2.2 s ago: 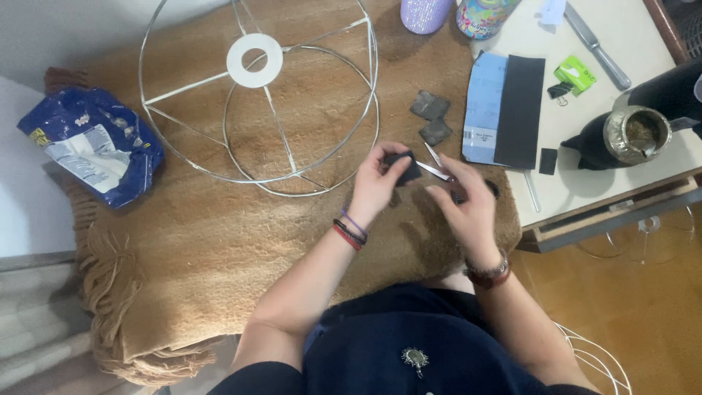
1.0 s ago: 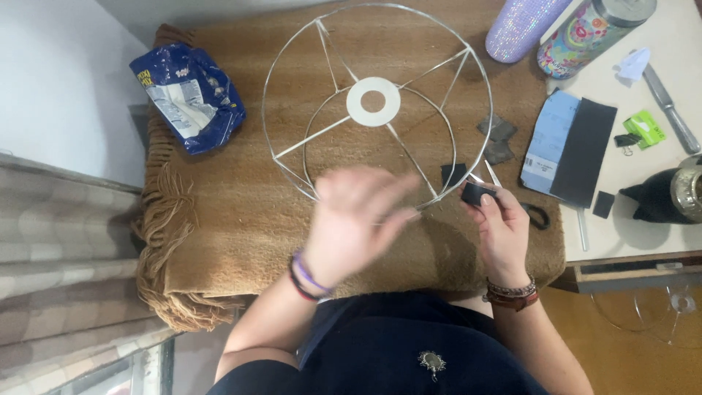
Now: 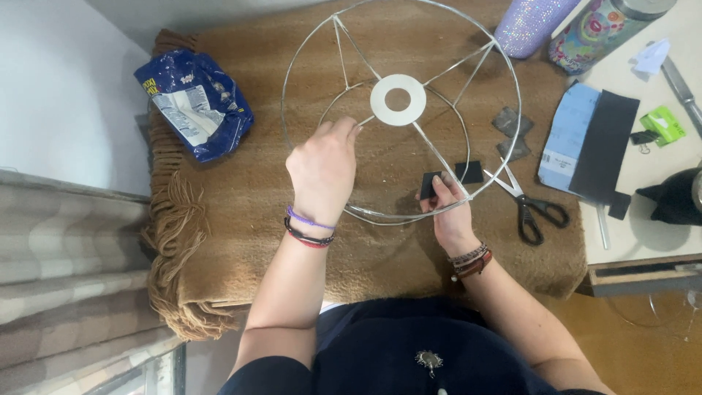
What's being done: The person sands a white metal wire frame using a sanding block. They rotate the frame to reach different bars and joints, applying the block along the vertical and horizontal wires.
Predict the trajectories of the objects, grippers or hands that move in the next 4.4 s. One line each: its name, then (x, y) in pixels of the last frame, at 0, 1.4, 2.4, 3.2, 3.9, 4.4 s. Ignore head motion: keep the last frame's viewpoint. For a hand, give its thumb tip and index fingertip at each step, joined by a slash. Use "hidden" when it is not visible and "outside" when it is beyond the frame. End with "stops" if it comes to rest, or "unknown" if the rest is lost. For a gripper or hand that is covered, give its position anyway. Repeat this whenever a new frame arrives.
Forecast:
white wire lampshade frame: (397, 121) (400, 118) (391, 111) (390, 114) (366, 138) (364, 141)
small black sandpaper piece with blue back: (433, 184) (461, 88) (495, 173) (460, 215) (481, 142) (570, 187)
left hand: (357, 128)/(354, 133) (362, 121)/(350, 142) (398, 205)/(388, 195) (288, 174)/(267, 156) (372, 236)/(364, 179) (406, 275)/(411, 260)
right hand: (435, 178)/(430, 180) (468, 74)/(462, 86) (505, 169)/(503, 170) (462, 213)/(456, 210) (486, 139)/(477, 130) (567, 196)/(577, 170)

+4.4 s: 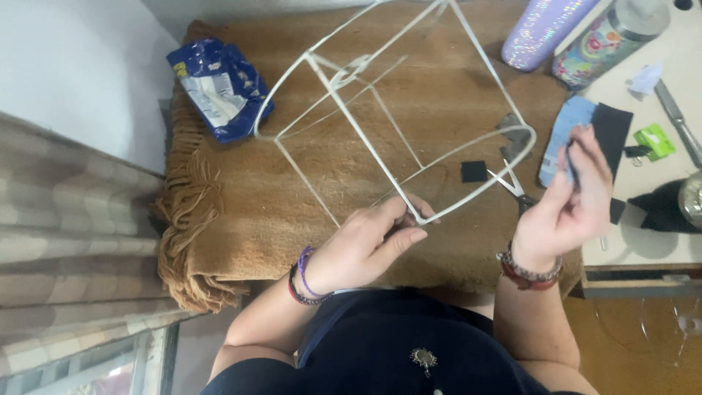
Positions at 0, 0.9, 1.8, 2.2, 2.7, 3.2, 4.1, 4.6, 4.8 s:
white wire lampshade frame: (386, 115) (397, 116) (410, 123) (410, 121) (411, 118) (408, 114) (368, 97) (375, 106) (377, 103)
small black sandpaper piece with blue back: (571, 162) (431, 182) (481, 155) (465, 181) (444, 185) (471, 162) (389, 166) (482, 131) (463, 156)
left hand: (420, 232)/(424, 223) (409, 215)/(417, 199) (406, 221)/(413, 236) (408, 220)/(412, 237) (409, 219)/(414, 236) (402, 217)/(406, 238) (389, 192)/(377, 190) (394, 212)/(385, 210) (397, 214)/(386, 213)
right hand: (569, 170)/(579, 148) (433, 190)/(423, 182) (485, 182)/(471, 167) (470, 196)/(454, 184) (460, 188)/(448, 178) (493, 158)/(482, 149) (411, 164)/(396, 154) (499, 139)/(477, 131) (501, 140)/(485, 126)

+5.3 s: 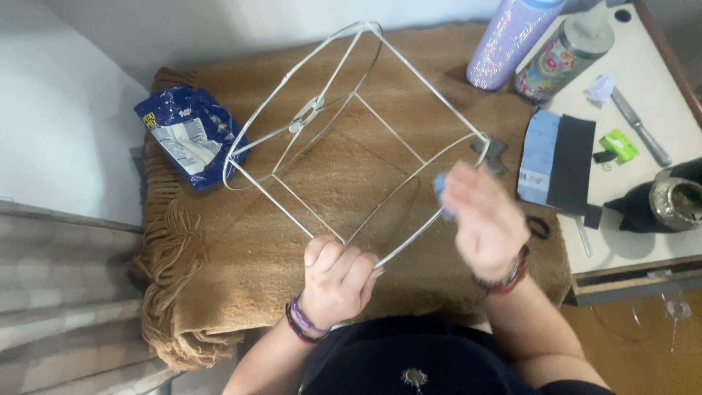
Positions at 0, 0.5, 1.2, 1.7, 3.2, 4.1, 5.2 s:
white wire lampshade frame: (356, 154) (356, 152) (387, 163) (388, 159) (346, 126) (357, 124) (350, 110)
small black sandpaper piece with blue back: (443, 195) (424, 225) (422, 181) (476, 141) (417, 196) (428, 205) (411, 205)
left hand: (380, 273)/(370, 265) (386, 273)/(375, 266) (387, 239)/(391, 250) (390, 243)/(400, 247) (357, 240)/(346, 227) (375, 240)/(357, 239) (380, 219)/(358, 234)
right hand: (464, 196)/(447, 188) (468, 205)/(464, 178) (426, 197)/(413, 190) (477, 183)/(457, 152) (423, 200)/(414, 200) (429, 218)/(417, 212) (411, 207)/(406, 207)

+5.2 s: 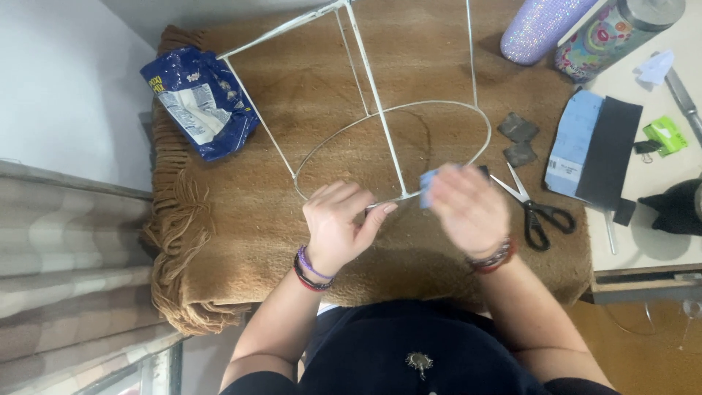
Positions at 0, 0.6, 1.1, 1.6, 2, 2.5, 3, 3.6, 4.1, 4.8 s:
white wire lampshade frame: (367, 79) (385, 102) (406, 120) (395, 118) (381, 109) (362, 102) (363, 101) (370, 102) (366, 98) (392, 109)
small black sandpaper piece with blue back: (428, 189) (422, 217) (413, 233) (438, 222) (438, 207) (443, 185) (420, 214) (426, 214) (457, 180) (433, 226)
left hand: (394, 204)/(368, 218) (383, 224)/(363, 228) (386, 241)/(376, 239) (370, 237)/(361, 236) (355, 232)/(347, 232) (377, 225)/(364, 227) (388, 233)/(362, 242) (387, 231)/(358, 240) (383, 229)/(353, 243) (374, 233)/(343, 237)
right hand: (428, 191)/(422, 191) (431, 222)/(420, 220) (421, 241)/(412, 239) (445, 228)/(431, 225) (442, 222)/(432, 218) (444, 191)/(438, 189) (432, 228)/(418, 222) (452, 222)/(437, 203) (463, 195)/(453, 194) (449, 232)/(437, 226)

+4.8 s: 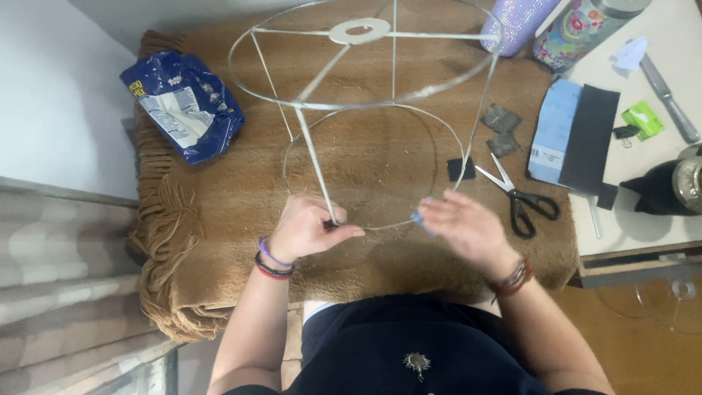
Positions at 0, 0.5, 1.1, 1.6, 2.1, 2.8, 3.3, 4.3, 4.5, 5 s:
white wire lampshade frame: (371, 104) (360, 96) (357, 94) (371, 91) (377, 79) (410, 127) (405, 128) (325, 95) (319, 99) (339, 86)
small black sandpaper piece with blue back: (419, 218) (427, 201) (417, 204) (507, 174) (483, 179) (565, 126) (538, 152) (382, 141) (381, 156) (415, 159)
left hand: (360, 229)/(330, 235) (351, 223)/(322, 231) (355, 222)/(324, 231) (324, 206)/(298, 206) (336, 196)/(281, 120) (368, 191)/(383, 194) (388, 220)/(399, 198) (350, 162)/(344, 151) (373, 184)/(368, 167) (244, 74)/(271, 102)
right hand: (435, 223)/(423, 218) (444, 206)/(433, 201) (438, 217)/(425, 192) (504, 183)/(501, 180) (483, 184)/(486, 180) (565, 144)/(572, 123) (530, 182)/(522, 163) (404, 146)/(376, 138) (396, 158)/(377, 156) (414, 161)/(404, 151)

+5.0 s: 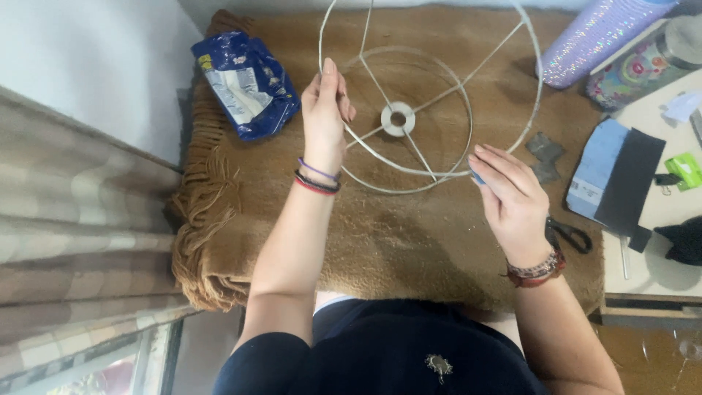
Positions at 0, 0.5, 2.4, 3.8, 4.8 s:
white wire lampshade frame: (417, 93) (440, 92) (428, 83) (423, 90) (408, 93)
small black sandpaper piece with blue back: (476, 173) (491, 214) (446, 202) hidden hidden
left hand: (329, 67)/(345, 97) (377, 170)/(399, 193) (369, 149)/(393, 169) (420, 173)/(428, 160) (418, 156)/(421, 152)
right hand: (475, 175)/(467, 163) (495, 211)/(493, 193) (461, 204)/(446, 185) (472, 212)/(454, 184) (478, 203)/(468, 172)

